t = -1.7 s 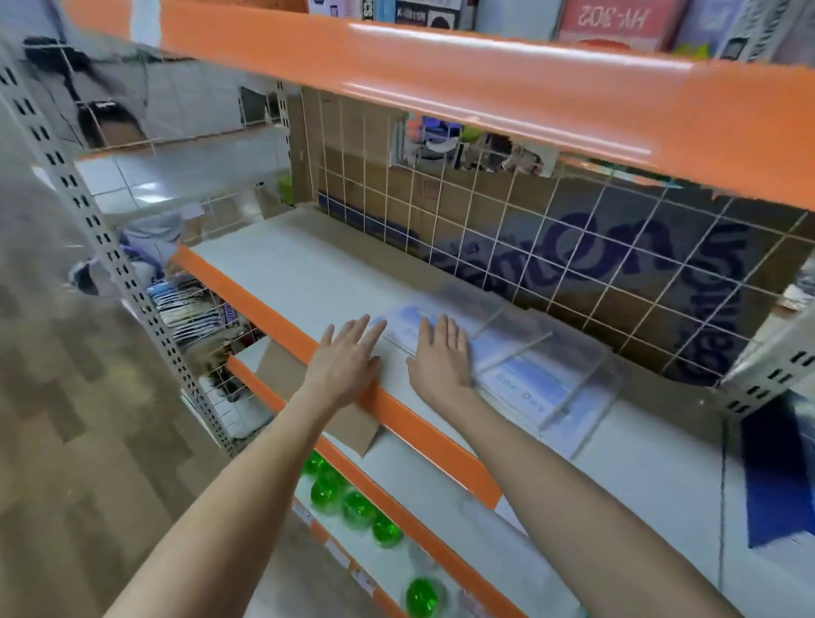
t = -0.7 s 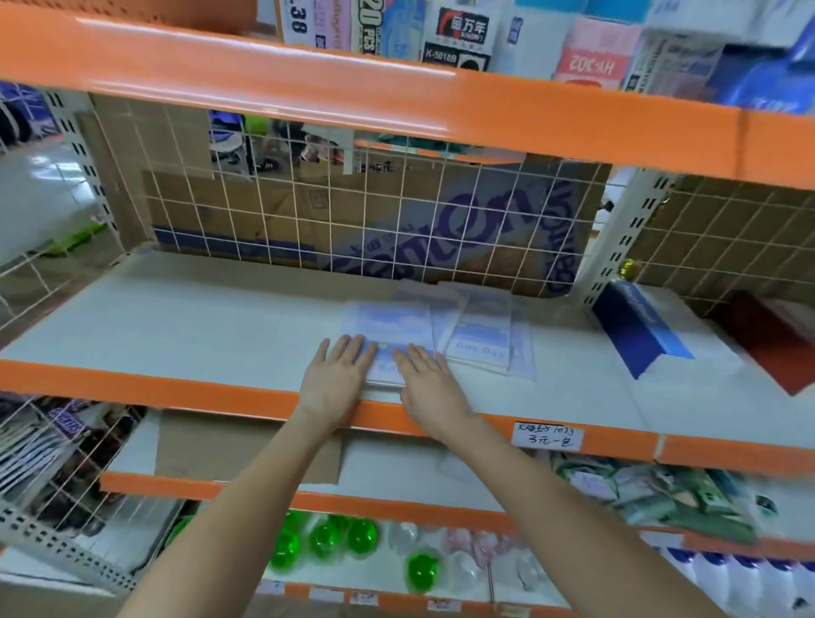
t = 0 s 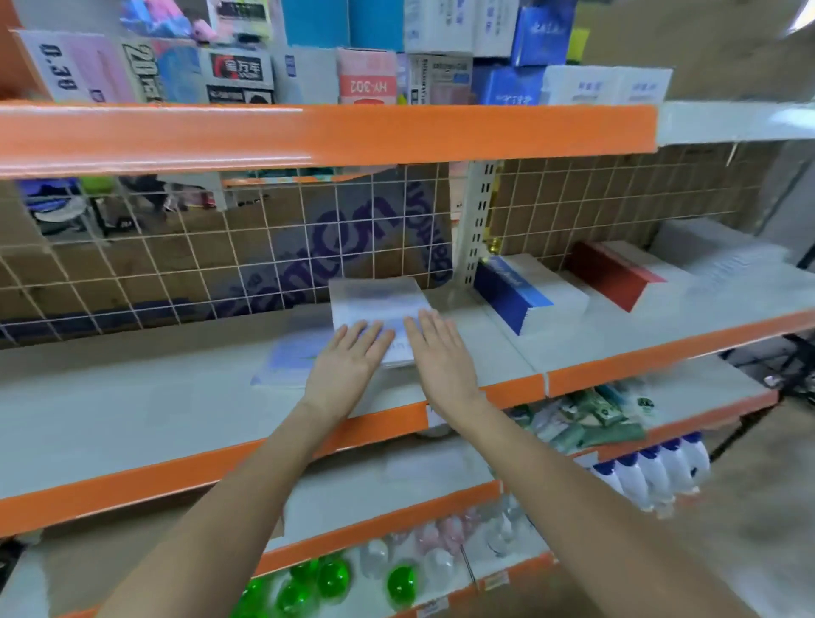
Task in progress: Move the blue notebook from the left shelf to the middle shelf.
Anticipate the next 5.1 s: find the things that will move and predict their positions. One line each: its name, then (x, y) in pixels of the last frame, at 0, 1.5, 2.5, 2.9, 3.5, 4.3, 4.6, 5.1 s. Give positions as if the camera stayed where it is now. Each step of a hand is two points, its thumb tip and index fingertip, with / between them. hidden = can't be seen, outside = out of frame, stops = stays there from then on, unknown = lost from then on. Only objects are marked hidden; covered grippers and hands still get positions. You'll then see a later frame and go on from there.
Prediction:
pale blue Fine Day notebook: (379, 319) outside (756, 237) (754, 233) (758, 230) (766, 228) stops
left hand: (357, 364)/(374, 348) (788, 291)/outside (771, 264)/(754, 242) (751, 258)/(732, 238) (751, 258)/(720, 243) (744, 261)/(727, 249) stops
right hand: (427, 345)/(411, 304) outside (760, 265)/(756, 235) (755, 261)/(746, 231) (773, 250)/(758, 235) (792, 253)/(774, 239) (791, 251)/(774, 239) (795, 254)/(783, 243)

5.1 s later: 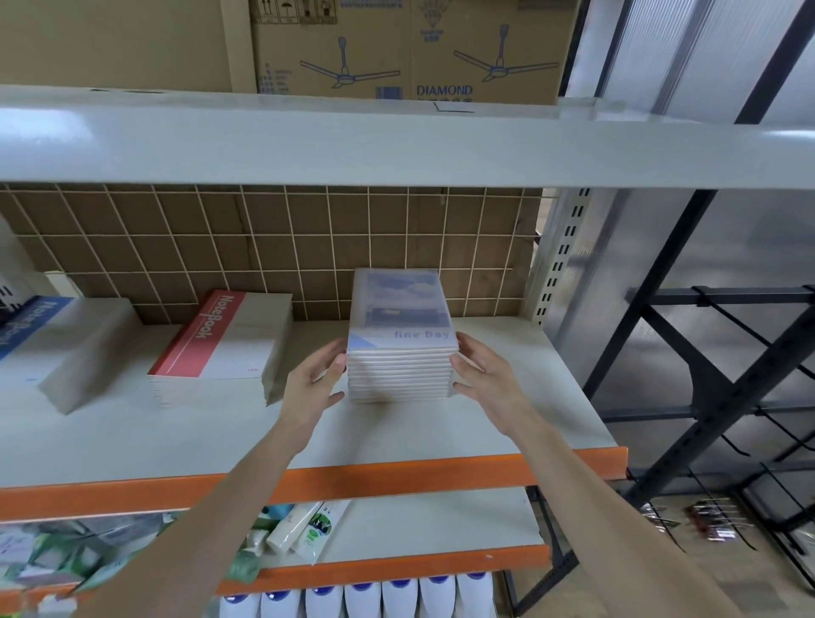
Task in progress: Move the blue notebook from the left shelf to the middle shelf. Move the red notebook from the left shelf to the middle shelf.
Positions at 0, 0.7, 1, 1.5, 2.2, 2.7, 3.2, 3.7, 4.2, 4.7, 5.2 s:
left hand: (346, 356)/(342, 338) (329, 387)/(332, 361) (335, 401)/(344, 356) (238, 396)/(232, 355) outside outside outside outside outside outside outside
right hand: (450, 357)/(443, 336) (457, 371)/(447, 350) (449, 386)/(443, 354) (351, 362)/(319, 317) outside outside outside outside outside outside outside

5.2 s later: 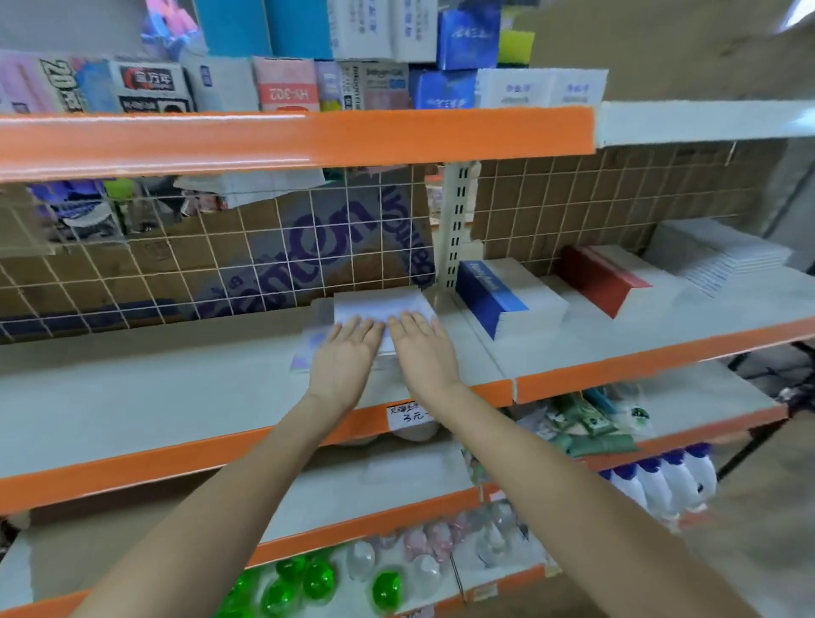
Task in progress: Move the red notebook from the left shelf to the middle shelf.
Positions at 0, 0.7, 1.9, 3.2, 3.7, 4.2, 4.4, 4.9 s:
pale blue Fine Day notebook: (383, 319) (752, 304) (724, 245) (712, 240) stops
left hand: (364, 340)/(380, 307) (773, 343)/(782, 332) (733, 277)/(745, 253) (734, 263)/(716, 250) (736, 262)/(717, 245) (745, 256)/(735, 247) (743, 258)/(731, 247) (764, 271)/(762, 236)
right hand: (404, 346)/(391, 303) (801, 333)/(793, 296) (769, 258)/(752, 237) (774, 254)/(762, 236) (774, 254)/(760, 237) (780, 251)/(765, 239) (781, 250)/(766, 236) (763, 269)/(762, 239)

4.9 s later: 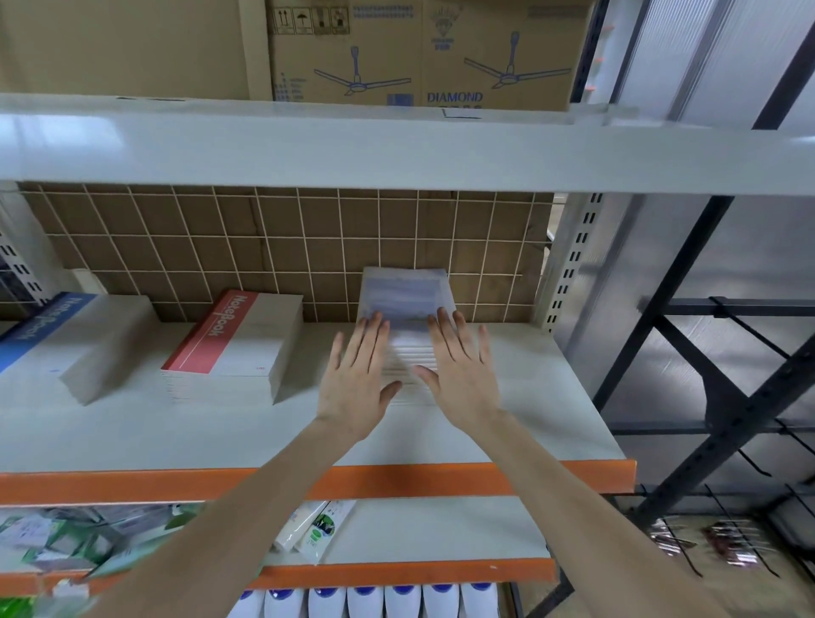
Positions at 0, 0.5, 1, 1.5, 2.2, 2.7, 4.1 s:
left hand: (402, 373)/(380, 319) (386, 410)/(371, 352) (369, 392)/(338, 347) (12, 441)/outside outside outside outside
right hand: (415, 367)/(436, 320) (424, 392)/(437, 342) (395, 380)/(407, 330) (71, 438)/(66, 369) outside outside outside

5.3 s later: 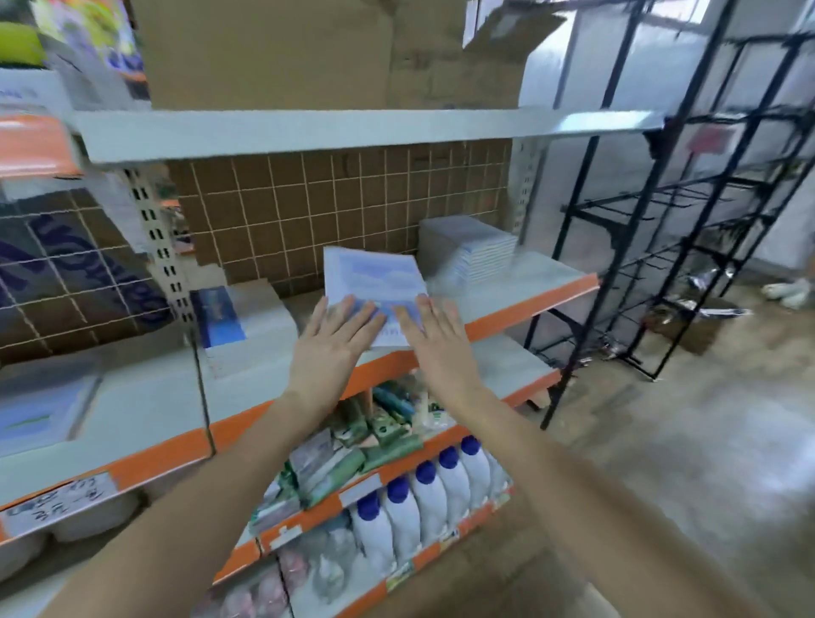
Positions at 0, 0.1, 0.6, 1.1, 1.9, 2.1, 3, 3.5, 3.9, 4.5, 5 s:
pale blue Fine Day notebook: (376, 293) (420, 288) (487, 246) (473, 241) (471, 236) (468, 235) (462, 234) (460, 234) stops
left hand: (349, 336)/(371, 319) (399, 326)/(416, 311) (468, 259)/(481, 258) (480, 256)/(488, 237) (483, 250)/(465, 239) (478, 249)/(460, 239) (472, 248)/(454, 237) (464, 251)/(451, 236) (475, 244)/(463, 230) (468, 245)/(445, 230) (353, 340)/(314, 322)
right hand: (419, 340)/(401, 295) (465, 328)/(449, 289) (531, 271)/(509, 238) (521, 253)/(501, 229) (512, 246)/(503, 233) (510, 245)/(501, 232) (504, 240)/(493, 230) (507, 239)/(496, 228) (503, 237)/(492, 223) (488, 229)/(479, 227) (406, 304)/(383, 286)

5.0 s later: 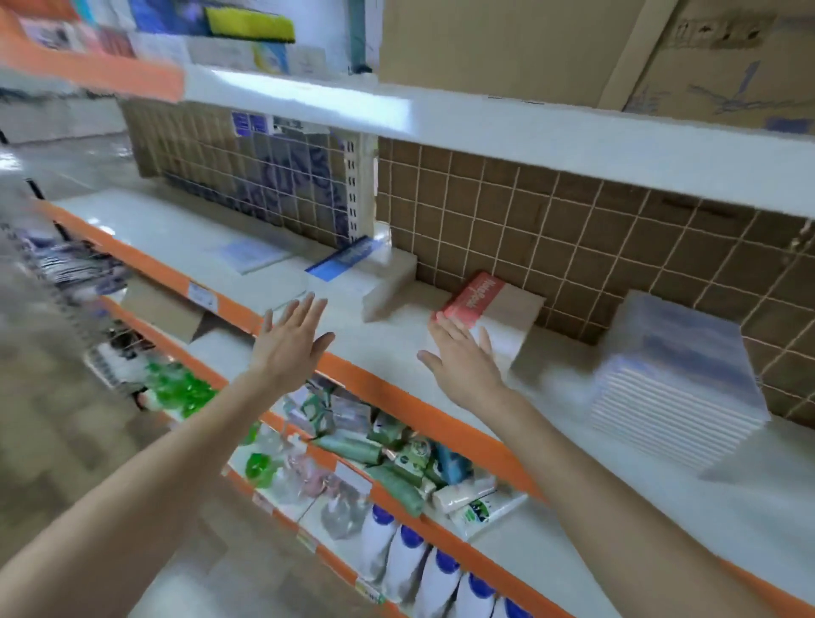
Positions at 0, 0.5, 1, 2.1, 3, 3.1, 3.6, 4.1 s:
pale blue Fine Day notebook: (252, 254) (252, 254) (252, 254) (250, 246) (226, 254) (224, 257) (220, 245) (324, 255)
left hand: (331, 332)/(322, 294) (149, 292)/(145, 263) (153, 262)/(155, 239) (220, 260)/(240, 244) (198, 260)/(220, 244) (195, 261)/(217, 245) (190, 253)/(214, 234) (283, 267)/(309, 243)
right hand: (421, 348)/(428, 316) (229, 303)/(243, 276) (215, 271)/(238, 247) (238, 263)/(247, 260) (221, 285)/(229, 252) (218, 290)/(228, 254) (215, 272)/(225, 239) (312, 297)/(328, 253)

